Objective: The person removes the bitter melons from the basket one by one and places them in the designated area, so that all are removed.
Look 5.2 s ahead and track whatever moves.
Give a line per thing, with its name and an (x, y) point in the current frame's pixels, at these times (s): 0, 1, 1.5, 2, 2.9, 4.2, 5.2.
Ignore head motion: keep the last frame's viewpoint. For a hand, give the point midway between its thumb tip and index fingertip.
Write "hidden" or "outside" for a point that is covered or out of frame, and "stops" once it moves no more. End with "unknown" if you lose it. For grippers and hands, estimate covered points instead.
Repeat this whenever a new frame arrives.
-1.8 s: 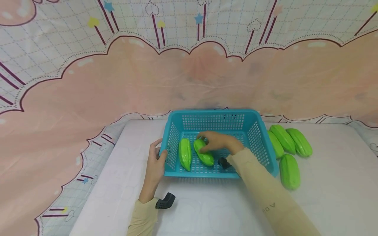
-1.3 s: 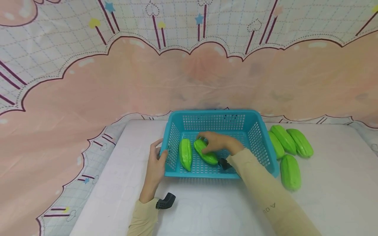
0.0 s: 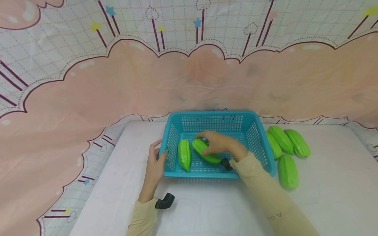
green bitter melon: (206, 151) (216, 148) (221, 148) (228, 147) (243, 148) (262, 147) (278, 147)
right hand: (194, 145) (205, 142) (211, 141) (219, 141) (233, 141) (253, 138) (270, 138)

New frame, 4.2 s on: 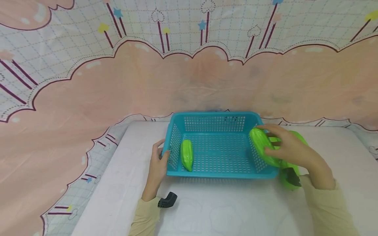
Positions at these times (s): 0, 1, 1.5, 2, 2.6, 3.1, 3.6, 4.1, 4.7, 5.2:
green bitter melon: (265, 147) (280, 148) (288, 151) (297, 154) (303, 158) (308, 163) (309, 167) (306, 172) (307, 171) (309, 170)
right hand: (256, 139) (272, 139) (281, 142) (288, 146) (295, 149) (299, 154) (301, 159) stops

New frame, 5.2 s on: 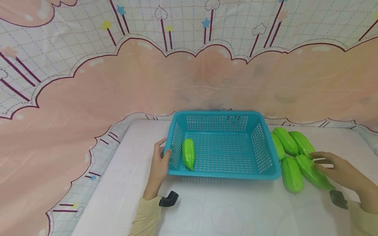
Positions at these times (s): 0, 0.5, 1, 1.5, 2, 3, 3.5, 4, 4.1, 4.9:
right hand: (306, 161) (302, 156) (296, 151) (287, 146) (273, 140) (250, 136) (239, 135) (230, 135) (229, 135) (220, 136)

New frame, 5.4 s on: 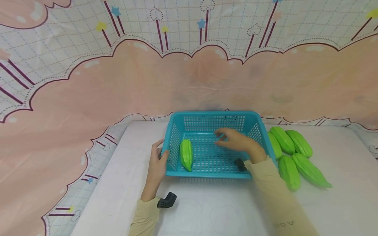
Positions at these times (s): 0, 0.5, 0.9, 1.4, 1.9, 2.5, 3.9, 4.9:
green bitter melon: (186, 155) (186, 155) (186, 155) (186, 155) (186, 155) (186, 154) (187, 153) (194, 150)
right hand: (211, 138) (204, 139) (200, 140) (195, 141) (188, 143) (182, 144) (180, 143) (187, 140)

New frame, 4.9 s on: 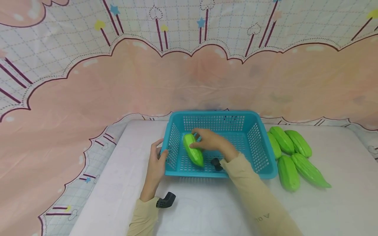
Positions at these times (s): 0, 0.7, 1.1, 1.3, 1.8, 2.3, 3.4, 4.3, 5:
green bitter melon: (193, 150) (199, 148) (204, 149) (207, 149) (215, 150) (222, 150) (242, 150) (256, 147) (265, 144)
right hand: (186, 140) (192, 138) (197, 139) (201, 139) (209, 140) (217, 140) (237, 139) (251, 137) (260, 133)

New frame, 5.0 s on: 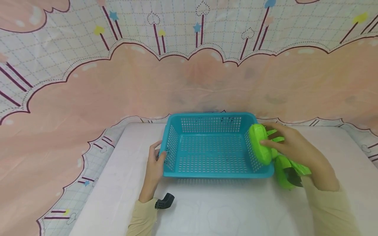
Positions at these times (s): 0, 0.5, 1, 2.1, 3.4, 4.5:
green bitter melon: (260, 144) (271, 142) (282, 142) (305, 146) (319, 158) hidden
right hand: (256, 134) (265, 132) (276, 132) (298, 137) (311, 149) unknown

